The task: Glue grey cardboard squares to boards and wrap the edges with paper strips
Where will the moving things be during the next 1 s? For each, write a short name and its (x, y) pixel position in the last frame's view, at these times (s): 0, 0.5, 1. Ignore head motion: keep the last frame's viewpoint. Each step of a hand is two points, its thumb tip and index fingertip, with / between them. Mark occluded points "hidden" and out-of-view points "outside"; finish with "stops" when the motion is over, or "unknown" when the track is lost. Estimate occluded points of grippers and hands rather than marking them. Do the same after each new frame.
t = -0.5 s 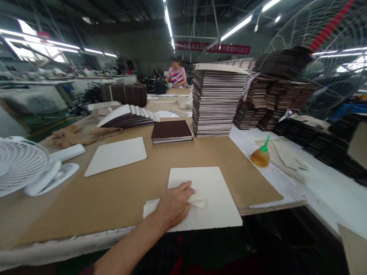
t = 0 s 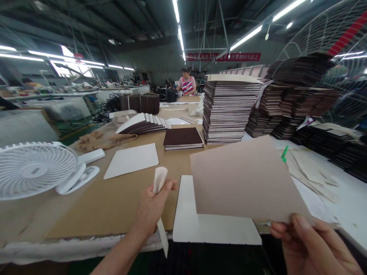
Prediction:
grey cardboard square: (244, 182) (216, 190) (204, 209)
bundle of white paper strips: (159, 202) (155, 207) (150, 213)
right hand: (293, 219)/(293, 217) (272, 222)/(265, 219) (271, 204)/(260, 190)

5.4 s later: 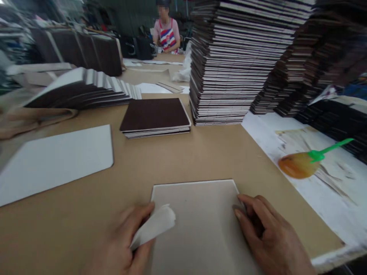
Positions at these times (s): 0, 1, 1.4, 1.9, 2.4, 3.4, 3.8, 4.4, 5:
amber glue bottle with green nozzle: (300, 164) (300, 164) (300, 164) (304, 166) (278, 171) (195, 187) (182, 183) (167, 178) (162, 178)
grey cardboard square: (195, 231) (204, 240) (205, 244) stops
bundle of white paper strips: (146, 231) (157, 271) (171, 259) (172, 263) (172, 260) (172, 253) (172, 253) stops
left hand: (146, 231)/(154, 210) (171, 256)/(184, 254) (210, 249)/(215, 232) (206, 250)/(216, 241) (208, 253)/(210, 248) (201, 251)/(201, 243) (202, 253)/(201, 242) stops
right hand: (239, 212)/(238, 200) (238, 224)/(235, 218) (294, 205)/(282, 192) (301, 173)/(319, 166) unknown

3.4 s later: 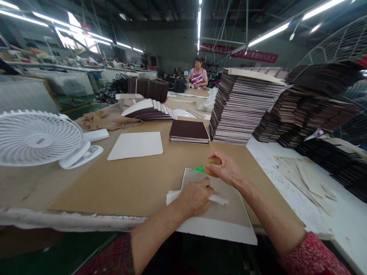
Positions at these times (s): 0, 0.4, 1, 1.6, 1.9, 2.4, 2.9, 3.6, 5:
amber glue bottle with green nozzle: (211, 166) (205, 162) (199, 158) (197, 157) (198, 157) (196, 156) (198, 157) (198, 158) (203, 161)
right hand: (208, 165)/(209, 161) (204, 160)/(204, 158) (198, 156)/(198, 156) (197, 155)/(195, 155) (199, 155)/(197, 154) (196, 154)/(194, 155) (198, 155)/(195, 155) (199, 156)/(196, 155) (204, 159)/(203, 158)

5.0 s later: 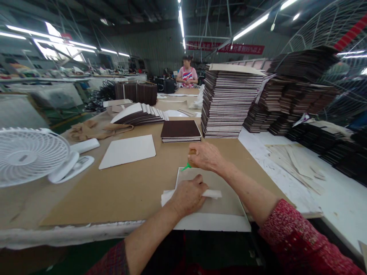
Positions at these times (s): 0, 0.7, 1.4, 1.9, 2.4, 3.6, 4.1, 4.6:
amber glue bottle with green nozzle: (193, 157) (208, 159) (221, 161) (237, 163) (235, 164) (242, 164) (286, 163) (281, 173)
bundle of white paper strips: (190, 196) (189, 196) (189, 196) (189, 196) (189, 195) (188, 196) (185, 178) (175, 207)
left hand: (205, 194)/(205, 192) (206, 194)/(204, 192) (206, 194)/(206, 192) (206, 194)/(206, 193) (206, 194)/(206, 193) (204, 193)/(207, 195) (198, 178)/(196, 171) (196, 180)/(202, 189)
right hand: (193, 155)/(192, 155) (208, 156)/(208, 156) (222, 157)/(222, 156) (237, 158)/(237, 158) (237, 159)/(236, 159) (252, 159)/(247, 159) (300, 162)/(295, 161) (278, 178)/(284, 173)

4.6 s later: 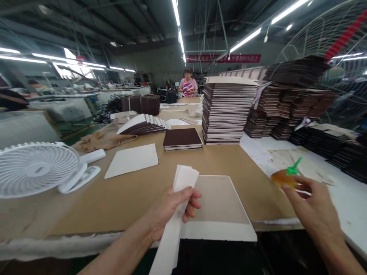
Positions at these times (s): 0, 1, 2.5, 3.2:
bundle of white paper strips: (175, 214) (173, 216) (171, 187) (174, 186)
single white paper strip: hidden (205, 196) (204, 179) (205, 179)
left hand: (195, 187)/(201, 196) (192, 200)/(189, 204) (184, 176)/(181, 180) (182, 175)/(180, 179)
right hand: (279, 183)/(285, 178) (224, 182)/(222, 186) (223, 174)/(226, 173) (223, 176)/(226, 172)

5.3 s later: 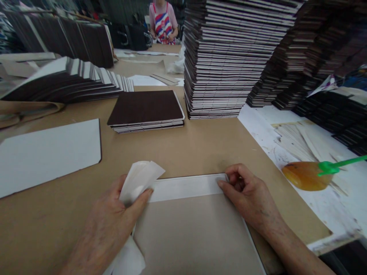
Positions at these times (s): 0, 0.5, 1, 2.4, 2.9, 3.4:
white rectangular board: (192, 233) (192, 233) (192, 233) (130, 84) (146, 104) (147, 105)
grey cardboard square: (192, 228) (192, 228) (192, 228) (128, 80) (144, 100) (145, 102)
bundle of white paper strips: hidden (121, 224) (75, 250) outside hidden hidden
single white paper strip: (186, 187) (187, 188) (187, 192) (137, 74) (149, 91) (149, 91)
right hand: (223, 180)/(225, 177) (229, 182)/(225, 184) (285, 219)/(270, 209) (135, 98)/(129, 89) (147, 117)/(140, 108) (150, 125)/(142, 111)

